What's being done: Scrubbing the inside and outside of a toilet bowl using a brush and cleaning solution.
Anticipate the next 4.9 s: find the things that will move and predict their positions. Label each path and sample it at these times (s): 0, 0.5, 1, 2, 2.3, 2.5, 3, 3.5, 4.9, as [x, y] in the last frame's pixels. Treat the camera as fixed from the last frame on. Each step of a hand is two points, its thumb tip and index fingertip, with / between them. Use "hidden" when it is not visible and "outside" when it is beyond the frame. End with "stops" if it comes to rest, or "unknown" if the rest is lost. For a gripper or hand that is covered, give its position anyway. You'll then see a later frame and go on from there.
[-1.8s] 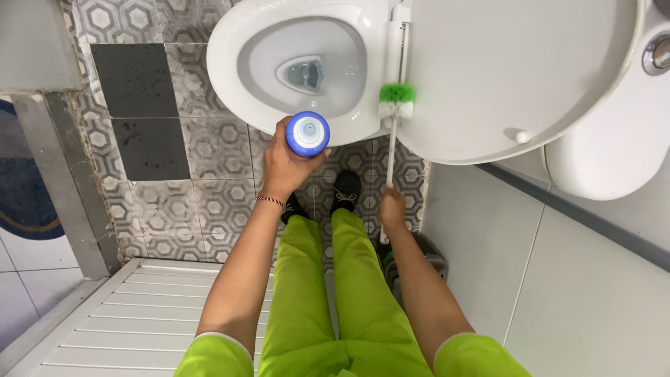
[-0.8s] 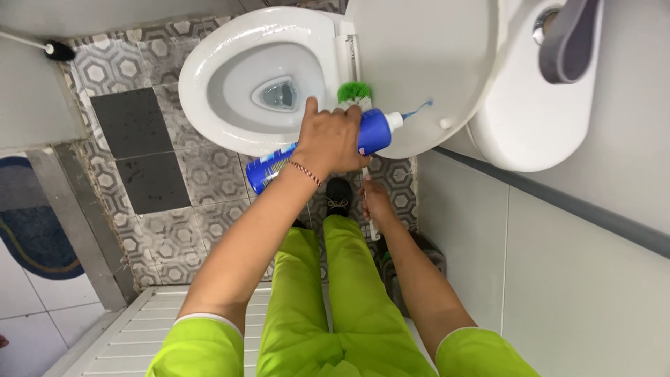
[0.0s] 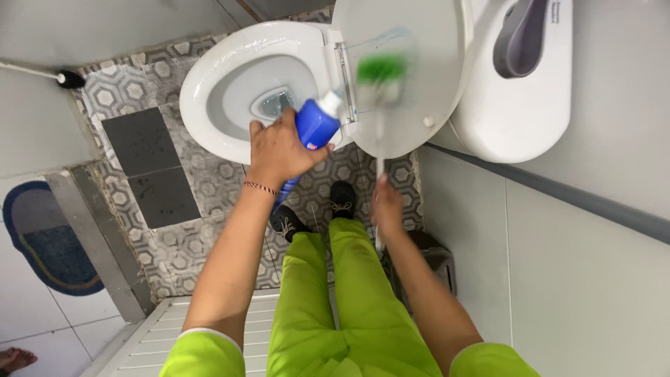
blue toilet cleaner bottle: [303, 147] [296, 159] [296, 153] [283, 123] [277, 143] [267, 124] [306, 85] [285, 113] [262, 123]
green and white toilet brush: [380, 136] [375, 175] [371, 168] [361, 122] [351, 49] [350, 113] [356, 92] [349, 102] [364, 38]
left hand: [331, 150]/[297, 122] [328, 164]/[298, 140] [336, 155]/[304, 130] [317, 110]/[274, 93] [307, 130]/[268, 116] [309, 117]/[272, 98] [330, 64]/[294, 48] [316, 100]/[274, 89] [290, 115]/[247, 104]
right hand: [388, 175]/[374, 202] [389, 202]/[379, 229] [384, 185]/[377, 209] [371, 129]/[365, 147] [363, 66]/[351, 87] [359, 119]/[351, 138] [366, 103]/[356, 124] [361, 113]/[350, 129] [374, 57]/[362, 64]

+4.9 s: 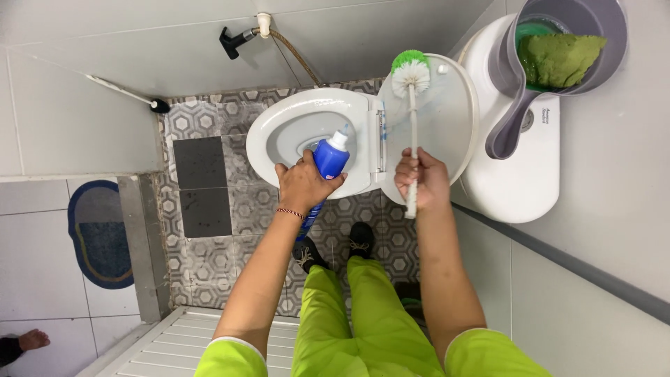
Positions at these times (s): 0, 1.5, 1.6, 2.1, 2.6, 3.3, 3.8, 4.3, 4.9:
blue toilet cleaner bottle: [322, 178] [314, 186] [321, 183] [334, 181] [333, 181] [334, 181] [336, 183] [343, 189] [358, 219]
green and white toilet brush: [414, 131] [397, 118] [402, 120] [393, 119] [397, 121] [398, 122] [400, 126] [415, 145] [443, 187]
left hand: [346, 177]/[313, 162] [339, 189]/[312, 174] [343, 188]/[316, 173] [356, 189]/[325, 170] [356, 188]/[325, 169] [359, 189]/[326, 170] [358, 191]/[327, 172] [367, 196]/[336, 176] [385, 227]/[356, 199]
right hand: [419, 145]/[409, 149] [401, 127]/[392, 128] [407, 131]/[397, 133] [398, 126]/[387, 126] [403, 132]/[392, 131] [404, 133]/[392, 133] [404, 141]/[392, 141] [421, 163]/[408, 167] [445, 210]/[431, 214]

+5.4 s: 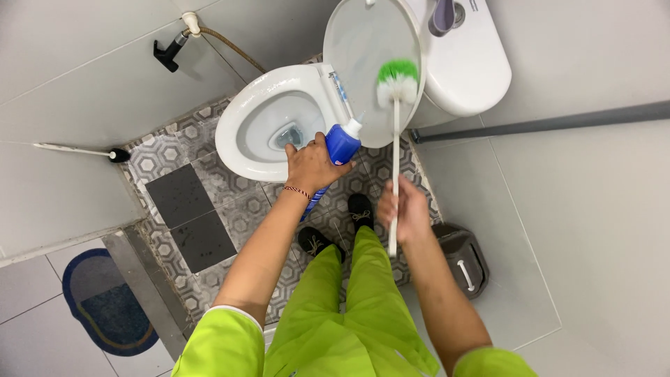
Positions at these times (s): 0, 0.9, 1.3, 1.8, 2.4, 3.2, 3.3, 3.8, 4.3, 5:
blue toilet cleaner bottle: [330, 165] [297, 184] [300, 183] [312, 178] [328, 178] [281, 210] [272, 212] [261, 217] [288, 195] [268, 194]
green and white toilet brush: [396, 149] [343, 135] [339, 129] [367, 190] [401, 199] [347, 159] [344, 153] [342, 140] [348, 147] [307, 140]
white toilet lid: [374, 68] [374, 68] [374, 68] [374, 68] [374, 68] [265, 108] [265, 111] [265, 133] stops
left hand: [354, 164]/[324, 148] [316, 183]/[289, 168] [318, 179]/[291, 168] [329, 179]/[303, 166] [345, 182]/[320, 164] [297, 197]/[267, 198] [286, 198]/[258, 202] [269, 201]/[245, 210] [301, 182]/[280, 182] [278, 177]/[258, 184]
right hand: [403, 174]/[391, 182] [351, 153]/[347, 165] [348, 146]/[344, 157] [382, 212]/[382, 220] [426, 228]/[430, 236] [370, 184]/[377, 198] [364, 175]/[368, 187] [357, 163]/[360, 173] [361, 168]/[367, 178] [332, 156]/[341, 166]

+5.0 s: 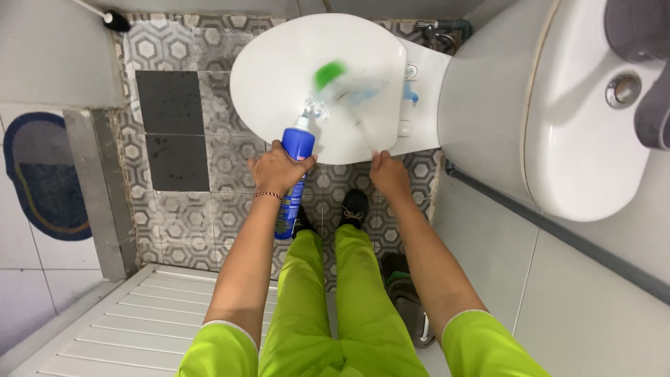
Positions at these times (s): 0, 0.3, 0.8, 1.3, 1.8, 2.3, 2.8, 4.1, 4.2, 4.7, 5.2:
blue toilet cleaner bottle: [293, 173] [294, 153] [292, 146] [297, 123] [294, 120] [300, 123] [300, 127] [299, 122] [300, 124] [297, 130] [296, 143]
green and white toilet brush: [356, 120] [324, 115] [298, 102] [285, 108] [282, 100] [290, 101] [289, 104] [286, 100] [288, 102] [289, 106] [380, 134]
left hand: [314, 160]/[285, 153] [313, 161]/[286, 134] [307, 164]/[299, 125] [311, 139]/[304, 101] [307, 135]/[306, 99] [310, 142]/[310, 104] [310, 147]/[308, 108] [309, 141]/[306, 103] [311, 144]/[308, 106] [306, 146]/[310, 111] [317, 162]/[306, 127]
right hand: [377, 154]/[379, 165] [349, 153]/[350, 151] [341, 114]/[330, 106] outside outside outside outside outside outside [322, 99]/[340, 109] [393, 173]/[393, 182]

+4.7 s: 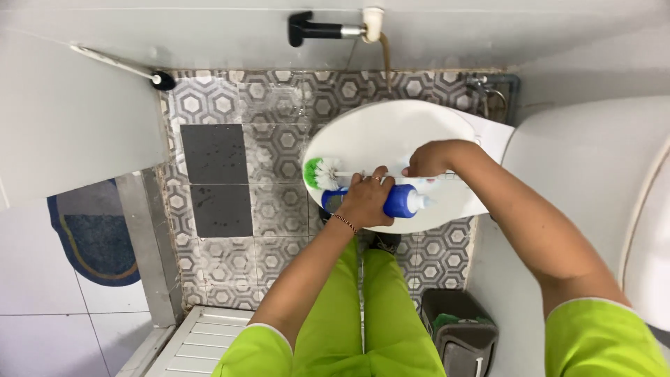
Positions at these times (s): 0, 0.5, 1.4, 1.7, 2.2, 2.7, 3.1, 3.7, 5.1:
blue toilet cleaner bottle: [377, 201] [375, 214] [335, 240] [317, 243] [314, 247] [335, 255] [355, 256] [370, 255] [399, 252]
green and white toilet brush: [368, 176] [449, 195] [408, 159] [351, 180] [422, 150] [399, 214] [381, 241] [460, 206] [448, 201]
left hand: [387, 219]/[390, 182] [396, 234]/[384, 196] [357, 243]/[330, 218] [341, 242]/[311, 220] [337, 247]/[310, 224] [359, 263]/[334, 231] [373, 269]/[355, 235] [394, 265]/[373, 229] [425, 259]/[398, 225]
right hand: [405, 173]/[419, 178] [464, 237]/[458, 240] [413, 199]/[412, 205] [379, 202]/[382, 206] [416, 186]/[408, 188] [398, 247]/[395, 249] [389, 275]/[388, 282] [455, 237]/[442, 244] [444, 234]/[437, 233]

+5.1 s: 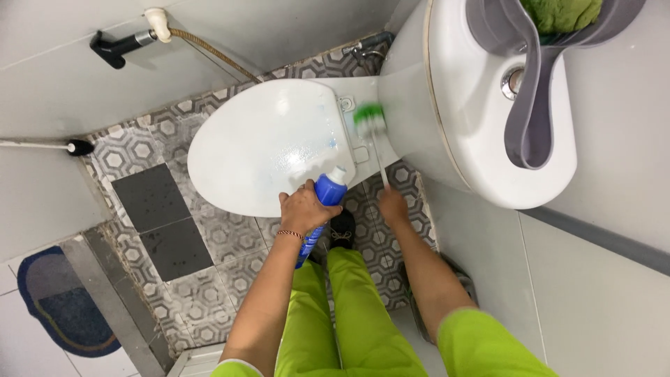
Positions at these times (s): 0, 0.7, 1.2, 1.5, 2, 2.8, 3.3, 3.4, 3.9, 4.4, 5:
blue toilet cleaner bottle: [321, 212] [316, 212] [315, 216] [314, 224] [306, 249] [267, 266] [251, 263] [250, 263] [244, 267] [249, 247] [252, 247]
green and white toilet brush: [378, 157] [356, 105] [392, 187] [386, 168] [375, 196] [300, 240] [274, 236] [274, 237] [288, 205] [260, 209] [263, 195]
left hand: [344, 207]/[315, 189] [337, 208]/[309, 191] [335, 216]/[309, 198] [335, 225]/[309, 206] [322, 258]/[298, 237] [282, 269]/[257, 255] [267, 264]/[239, 254] [266, 263]/[238, 254] [261, 264]/[233, 257] [267, 250]/[240, 240] [267, 251]/[240, 242]
right hand: [386, 188]/[385, 192] [366, 127]/[366, 147] [398, 212]/[399, 226] [397, 200]/[400, 208] [377, 228]/[373, 238] [319, 255]/[322, 272] [290, 240]/[291, 257] [291, 241]/[292, 260] [314, 220]/[318, 241] [292, 222]/[298, 214] [276, 189]/[263, 183]

